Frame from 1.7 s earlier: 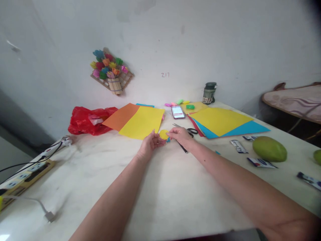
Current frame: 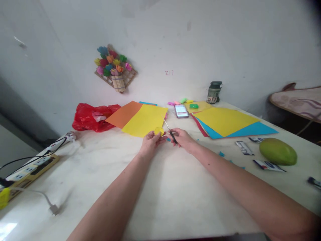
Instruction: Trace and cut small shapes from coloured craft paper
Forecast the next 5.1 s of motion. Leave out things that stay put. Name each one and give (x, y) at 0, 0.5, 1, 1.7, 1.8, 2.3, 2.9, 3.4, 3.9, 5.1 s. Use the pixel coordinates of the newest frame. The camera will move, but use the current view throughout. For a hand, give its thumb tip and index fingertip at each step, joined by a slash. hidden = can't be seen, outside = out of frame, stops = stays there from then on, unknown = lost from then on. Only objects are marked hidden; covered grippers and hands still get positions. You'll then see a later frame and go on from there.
small yellow paper circle: (159, 131) (157, 131) (161, 134) (166, 139) (166, 138) (165, 136) (158, 131) stops
black-handled scissors: (170, 131) (172, 129) (176, 127) (175, 127) (175, 126) (177, 127) (169, 133) (170, 134) (168, 136) (167, 137)
left hand: (162, 133)/(161, 132) (161, 133)/(160, 131) (164, 136)/(163, 136) (167, 139)/(167, 142) (161, 132)/(167, 140) (167, 138)/(167, 139) (160, 133)/(159, 134) stops
right hand: (167, 135)/(168, 132) (169, 134)/(172, 133) (170, 134)/(172, 127) (171, 136)/(170, 127) (172, 135)/(172, 126) (170, 132)/(173, 126) (167, 136)/(167, 137) (168, 139)/(169, 137) (167, 140)/(169, 142) (166, 141)/(171, 144)

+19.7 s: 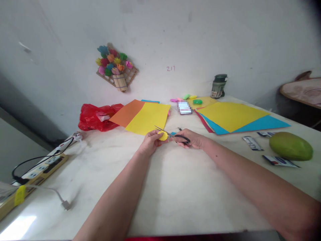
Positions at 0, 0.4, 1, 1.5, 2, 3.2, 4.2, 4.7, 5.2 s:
small yellow paper circle: (163, 135) (163, 135) (165, 134) (169, 138) (167, 136) (169, 139) (165, 133) (163, 132) (162, 132)
black-handled scissors: (172, 136) (172, 136) (175, 130) (176, 126) (175, 127) (176, 127) (177, 126) (174, 132) (175, 133)
left hand: (164, 134)/(162, 135) (163, 134)/(162, 135) (166, 133)/(164, 135) (170, 136)/(168, 138) (168, 134)/(167, 136) (173, 141)/(169, 140) (167, 133)/(167, 134) (165, 132)/(164, 134) (164, 132)/(163, 135)
right hand: (174, 141)/(174, 143) (173, 139)/(175, 144) (173, 134)/(172, 133) (173, 136)/(172, 128) (173, 137)/(171, 129) (174, 136)/(172, 128) (174, 133)/(173, 130) (173, 135)/(174, 138) (175, 136)/(177, 140)

